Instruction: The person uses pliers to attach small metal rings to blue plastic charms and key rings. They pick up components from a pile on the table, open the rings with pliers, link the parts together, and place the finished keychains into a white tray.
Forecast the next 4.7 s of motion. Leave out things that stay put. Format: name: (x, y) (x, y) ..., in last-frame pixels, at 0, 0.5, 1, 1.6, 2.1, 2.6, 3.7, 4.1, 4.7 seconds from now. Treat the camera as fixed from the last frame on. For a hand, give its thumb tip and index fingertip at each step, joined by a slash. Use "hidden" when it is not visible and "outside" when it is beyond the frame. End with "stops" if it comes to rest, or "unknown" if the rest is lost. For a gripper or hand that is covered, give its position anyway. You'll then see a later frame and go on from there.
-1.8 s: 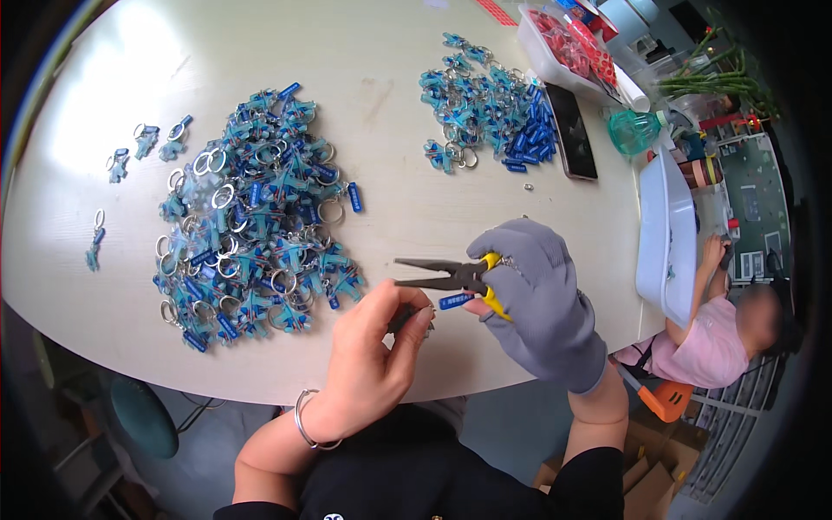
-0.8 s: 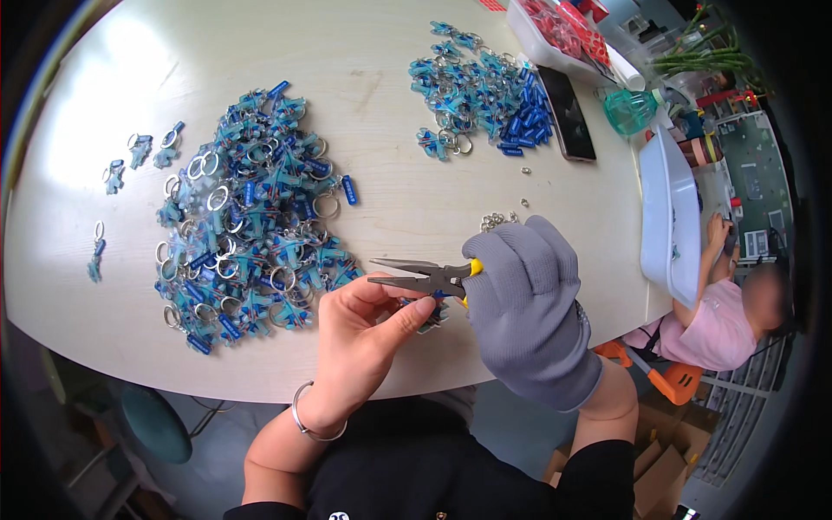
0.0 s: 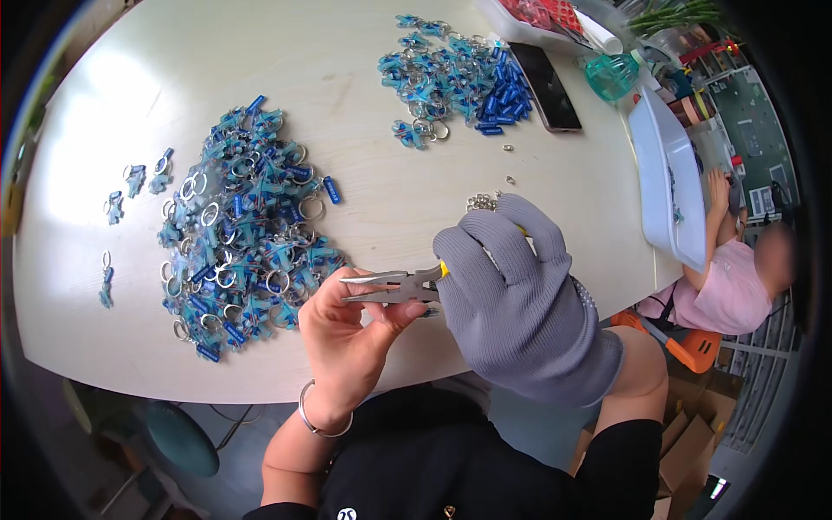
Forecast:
yellow-handled needle-nose pliers: (419, 286) (440, 258) (446, 253) (489, 268) (491, 277) (493, 289) (492, 312) stops
blue airplane charm keychain: (424, 312) (391, 308) hidden hidden hidden (400, 294) (400, 316) stops
left hand: (420, 305)/(387, 310) (420, 306)/(356, 323) (419, 298)/(360, 298) (405, 287)/(353, 288) (412, 288)/(361, 289) (427, 307)/(416, 273) (408, 308)/(399, 288) (415, 315)/(408, 292) (409, 313)/(407, 285)
right hand: (471, 289)/(445, 251) (454, 301)/(465, 276) (451, 293)/(464, 280) (493, 308)/(512, 269) (517, 287)/(518, 264) (514, 303)/(523, 282) (489, 339)/(514, 317) (487, 337)/(513, 323) (483, 335)/(510, 318)

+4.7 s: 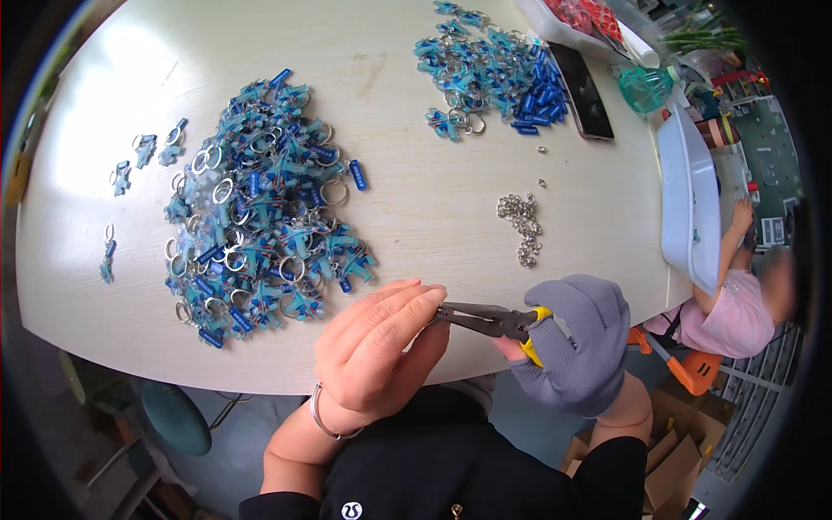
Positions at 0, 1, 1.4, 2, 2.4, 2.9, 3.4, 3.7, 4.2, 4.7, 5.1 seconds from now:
yellow-handled needle-nose pliers: (512, 324) (495, 310) (554, 228) (587, 198) (548, 163) (548, 143) (549, 147) (535, 150) (484, 243) (479, 249) (474, 256)
blue airplane charm keychain: (426, 322) (409, 315) hidden hidden hidden hidden hidden hidden hidden hidden hidden
blue airplane charm keychain: (445, 125) (445, 125) (445, 125) (456, 134) (443, 200) (438, 289) (432, 288) (432, 287) (435, 290) (436, 289) (437, 296)
small metal jump ring: (541, 182) (541, 182) (541, 182) (541, 182) (541, 182) (541, 182) (541, 182) (521, 211) (470, 281) (465, 292) (463, 293)
left hand: (432, 314)/(437, 287) (415, 308)/(419, 286) (265, 147)/(243, 117) (446, 149)/(437, 126) (464, 213)/(442, 216) (467, 301)/(460, 297) (464, 302)/(460, 296) (465, 302)/(463, 294) (458, 303)/(459, 269) (457, 308)/(451, 290) (459, 319)/(458, 292)
right hand: (503, 341)/(535, 328) (498, 325)/(523, 314) (537, 248)/(554, 245) (563, 217)/(569, 214) (539, 185)/(545, 181) (540, 168)/(543, 159) (542, 173)/(548, 169) (527, 176)/(538, 173) (483, 283)/(489, 269) (473, 295)/(482, 277) (474, 298)/(483, 276)

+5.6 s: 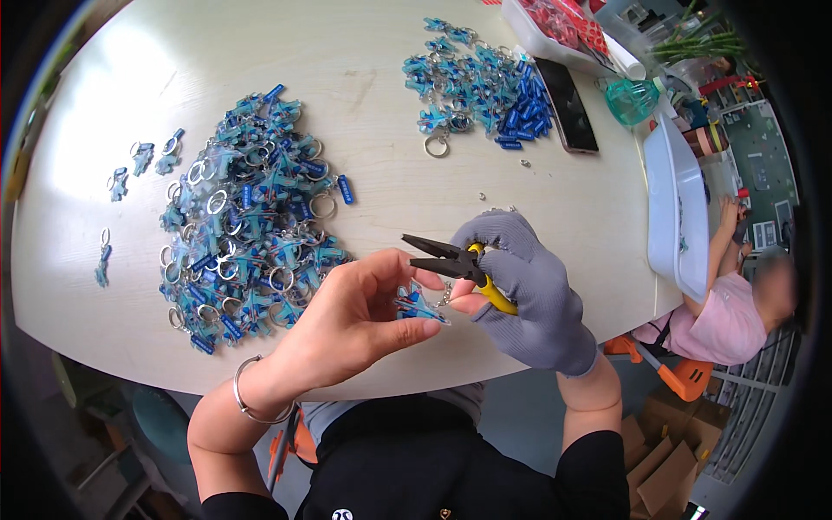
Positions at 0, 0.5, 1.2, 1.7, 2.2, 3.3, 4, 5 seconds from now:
yellow-handled needle-nose pliers: (468, 265) (485, 263) (501, 100) (504, 118) (508, 134) (436, 250) (449, 249) (497, 286)
blue airplane charm keychain: (419, 304) (426, 300) hidden hidden hidden hidden (404, 301) (398, 311)
dark blue oblong tag: hidden hidden hidden hidden (487, 155) (434, 281) (438, 281) (443, 298)
left hand: (443, 320)/(441, 292) (441, 318)/(443, 296) (420, 297)/(424, 287) (422, 299)/(429, 291) (421, 293)/(424, 283) (417, 293)/(418, 280) (429, 288)/(425, 284) (421, 283)/(412, 297)
right hand: (457, 303)/(468, 285) (450, 301)/(456, 291) (501, 126)/(504, 121) (509, 143)/(514, 131) (492, 163)/(502, 161) (456, 280)/(467, 263) (458, 280)/(467, 268) (511, 311)/(530, 281)

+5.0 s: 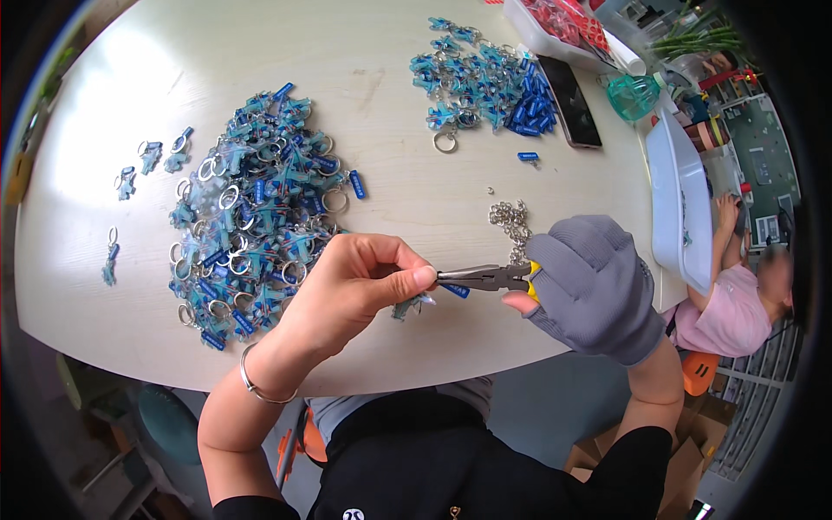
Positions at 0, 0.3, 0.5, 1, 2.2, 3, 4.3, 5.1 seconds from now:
yellow-handled needle-nose pliers: (508, 277) (512, 280) (508, 286) (504, 300) (511, 309) (511, 317) (498, 333) (502, 334)
blue airplane charm keychain: (412, 303) (436, 265) (422, 272) (408, 282) (431, 314) (434, 320) (429, 329) (426, 326)
left hand: (435, 274)/(425, 288) (456, 307)/(436, 258) (448, 300)/(434, 262) (423, 289)/(428, 257) (423, 294)/(436, 271) (408, 298)/(436, 278) (406, 311)/(431, 288) (401, 304)/(430, 282)
right hand: (522, 302)/(540, 271) (514, 299)/(538, 282) (502, 310)/(532, 299) (498, 317)/(528, 312) (496, 327)/(523, 309) (495, 337)/(526, 326) (479, 349)/(512, 344) (480, 351)/(516, 341)

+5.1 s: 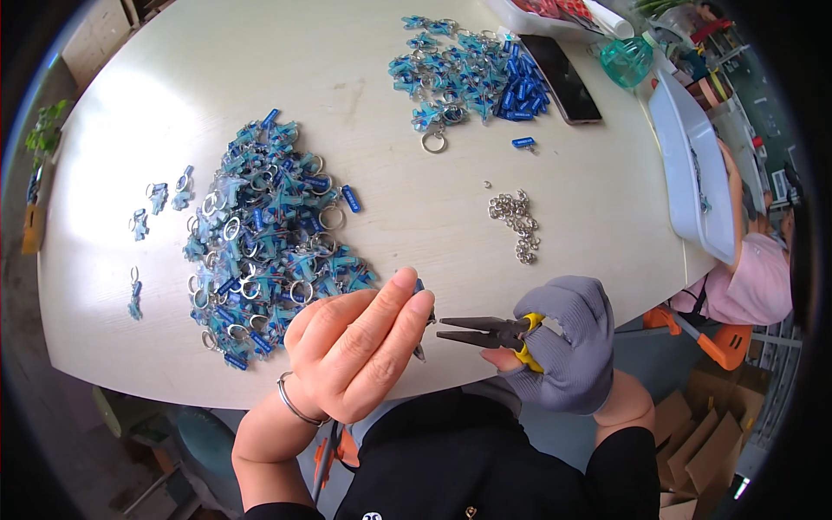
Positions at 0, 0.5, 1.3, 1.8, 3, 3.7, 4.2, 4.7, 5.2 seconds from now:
yellow-handled needle-nose pliers: (510, 334) (510, 333) (594, 235) (587, 234) (485, 158) (500, 249) (496, 259) (497, 257) (522, 271)
blue airplane charm keychain: (432, 129) (432, 129) (429, 124) (427, 122) (439, 247) (442, 276) (443, 281) (446, 286) (449, 297)
left hand: (399, 315)/(419, 292) (402, 321)/(430, 298) (436, 144)/(441, 120) (434, 102)/(433, 104) (441, 266)/(456, 225) (437, 269)/(428, 259) (432, 274)/(421, 262) (440, 291)/(423, 272) (464, 311)/(465, 283)
right hand: (489, 353)/(524, 341) (496, 347)/(527, 340) (574, 243)/(579, 248) (569, 247)/(573, 250) (497, 187)/(502, 175) (487, 286)/(491, 276) (476, 294)/(481, 289) (471, 287)/(477, 280) (477, 296)/(484, 289)

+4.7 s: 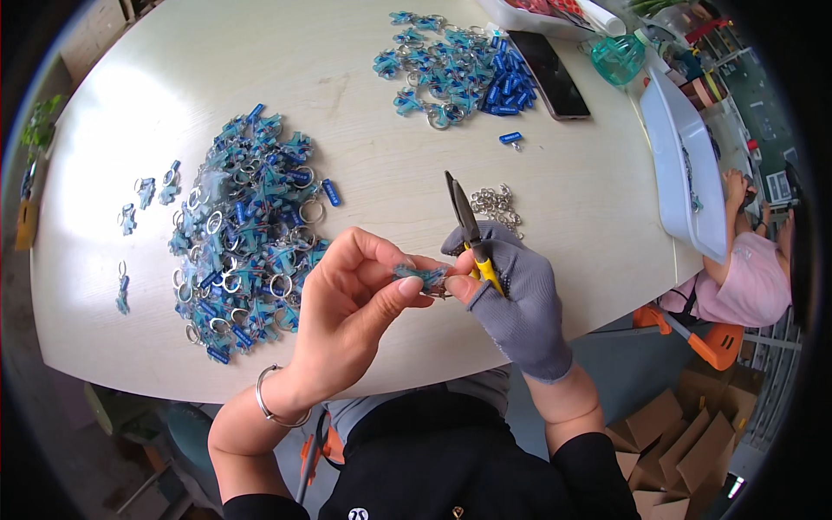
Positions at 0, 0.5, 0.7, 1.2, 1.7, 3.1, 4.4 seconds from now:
yellow-handled needle-nose pliers: (477, 250) (502, 264) (501, 267) (500, 276) (533, 114) (449, 247) (467, 233)
blue airplane charm keychain: (424, 278) (427, 290) (437, 299) (441, 303) (436, 297) (427, 280) (428, 277)
dark blue oblong tag: (510, 136) (510, 136) (510, 136) (510, 136) (510, 136) (438, 262) (435, 266)
left hand: (416, 283)/(400, 264) (442, 304)/(443, 276) (439, 294)/(442, 285) (438, 297)/(446, 284) (430, 276)/(441, 276) (421, 271)/(429, 257) (422, 272)/(430, 268)
right hand: (450, 280)/(456, 273) (455, 289)/(463, 282) (449, 292)/(459, 276) (452, 293)/(459, 285) (529, 136)/(530, 129) (483, 252)/(472, 218) (451, 276)/(467, 260)

